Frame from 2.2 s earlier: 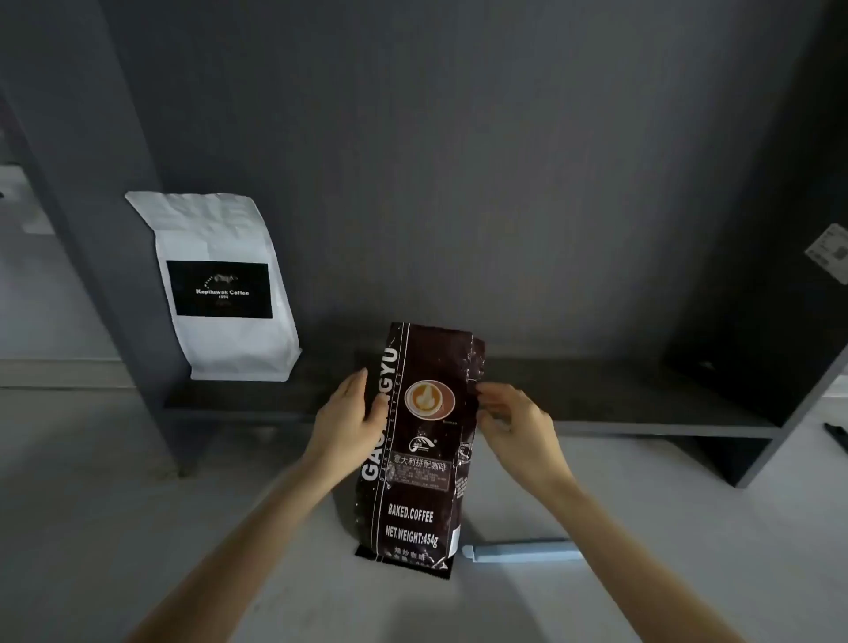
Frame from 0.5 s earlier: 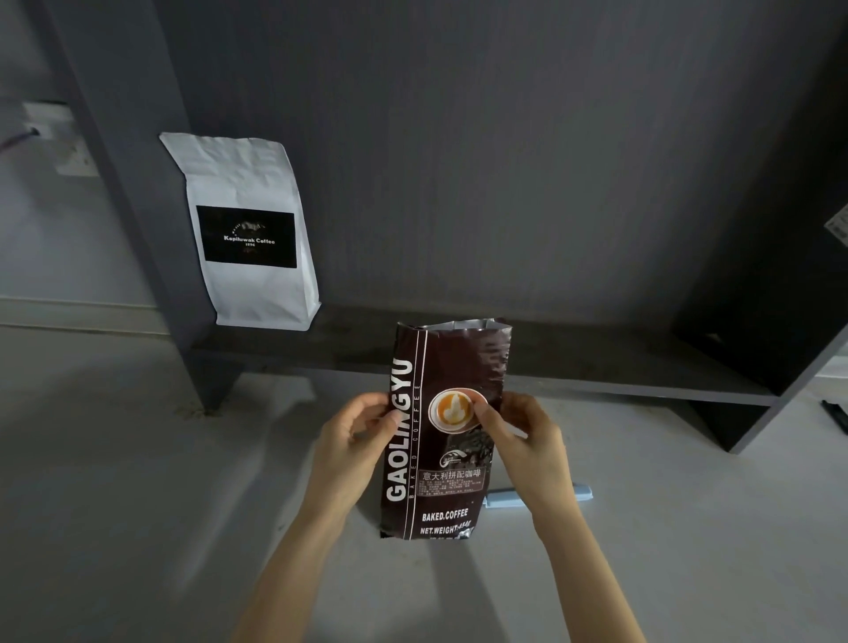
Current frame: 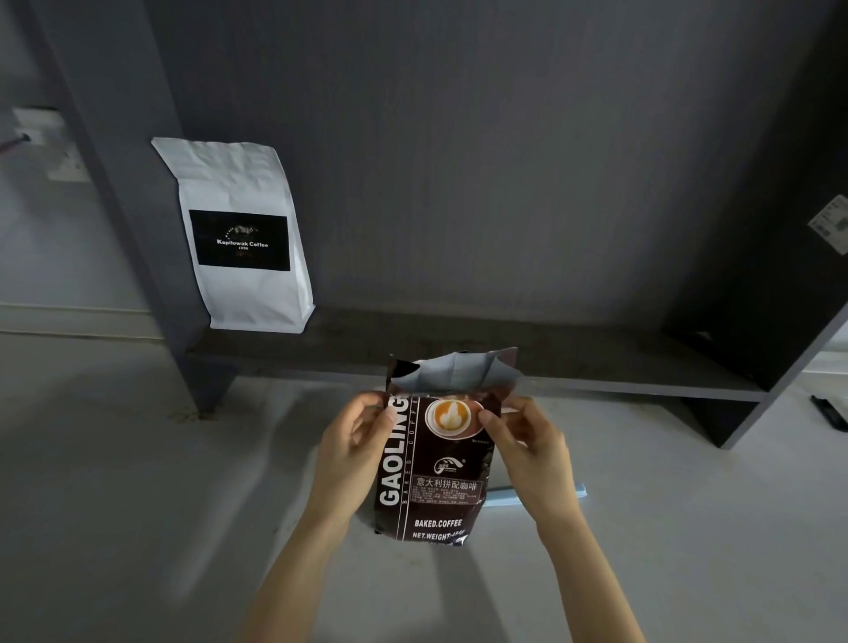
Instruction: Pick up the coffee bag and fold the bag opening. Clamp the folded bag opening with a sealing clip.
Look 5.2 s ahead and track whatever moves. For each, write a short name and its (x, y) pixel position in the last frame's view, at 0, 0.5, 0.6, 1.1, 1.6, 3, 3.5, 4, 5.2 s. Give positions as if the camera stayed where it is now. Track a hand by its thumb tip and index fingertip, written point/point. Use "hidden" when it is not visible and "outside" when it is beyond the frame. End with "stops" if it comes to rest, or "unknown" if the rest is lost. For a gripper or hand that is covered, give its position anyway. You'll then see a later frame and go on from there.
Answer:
light blue sealing clip: (526, 495) (526, 495) (526, 495) (526, 495) (526, 495) (536, 505) (530, 406) (484, 434) (464, 441)
left hand: (397, 408)/(402, 407) (380, 414)/(407, 400) (379, 408)/(408, 401) (402, 426)/(406, 386) (405, 433)/(412, 424) (396, 423)/(401, 410) (400, 422)/(391, 383) (423, 424)/(420, 414) (384, 412)/(390, 402)
right hand: (481, 411)/(487, 408) (511, 428)/(476, 420) (515, 423)/(476, 421) (480, 437)/(482, 404) (474, 441)/(478, 435) (511, 491)/(504, 474) (506, 410)/(509, 390) (459, 433)/(451, 410) (465, 454)/(467, 428)

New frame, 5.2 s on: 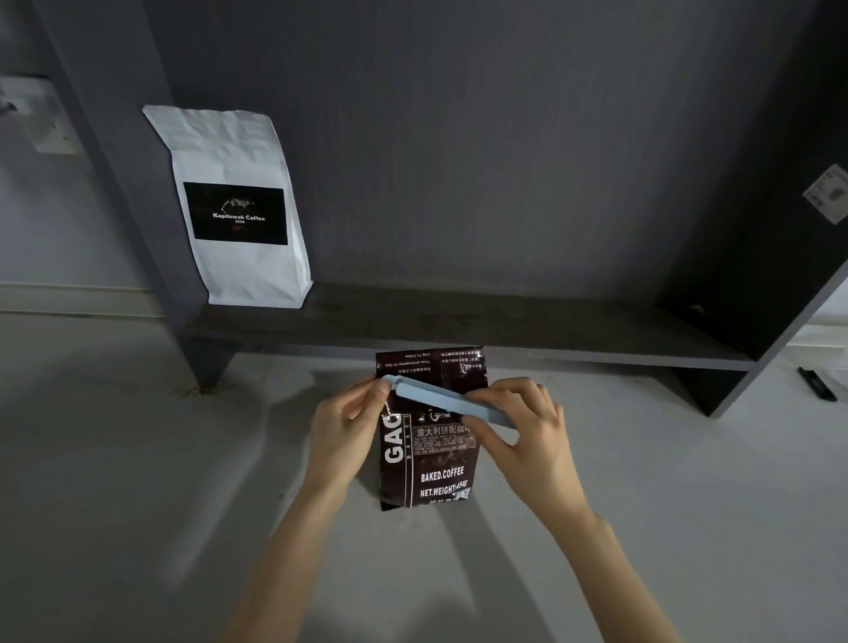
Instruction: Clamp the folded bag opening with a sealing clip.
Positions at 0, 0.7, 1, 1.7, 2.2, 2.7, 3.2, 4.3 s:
light blue sealing clip: (464, 404) (485, 387) (488, 353) (431, 371) (436, 378) (436, 381) (434, 384) (426, 360)
left hand: (386, 379)/(391, 370) (394, 387)/(399, 368) (391, 402)/(383, 382) (393, 408)/(388, 386) (396, 407)/(391, 388) (390, 380)/(391, 363) (389, 380)/(388, 380) (416, 456)/(403, 428)
right hand: (465, 417)/(466, 394) (535, 406)/(534, 391) (528, 372)/(530, 361) (478, 377)/(480, 355) (481, 385)/(486, 367) (482, 387)/(489, 373) (482, 390)/(491, 374) (465, 451)/(466, 423)

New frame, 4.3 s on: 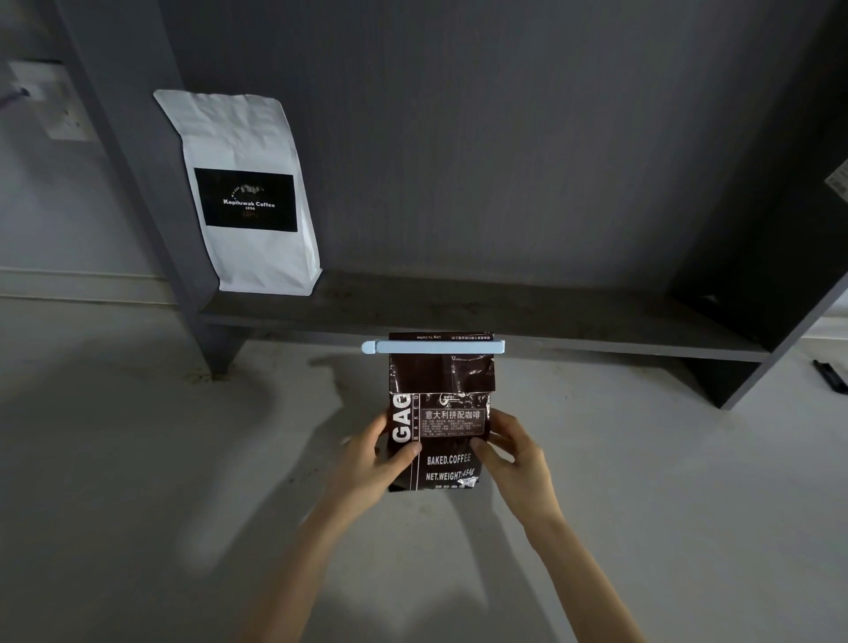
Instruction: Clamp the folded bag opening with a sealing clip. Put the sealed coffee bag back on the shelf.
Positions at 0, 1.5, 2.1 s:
dark brown coffee bag: (439, 412) (367, 224) (363, 234)
light blue sealing clip: (435, 347) (361, 153) (359, 169)
left hand: (425, 442)/(411, 415) (347, 253)/(338, 238) (342, 262)/(332, 249)
right hand: (474, 438)/(475, 411) (406, 254)/(404, 225) (394, 289)/(402, 234)

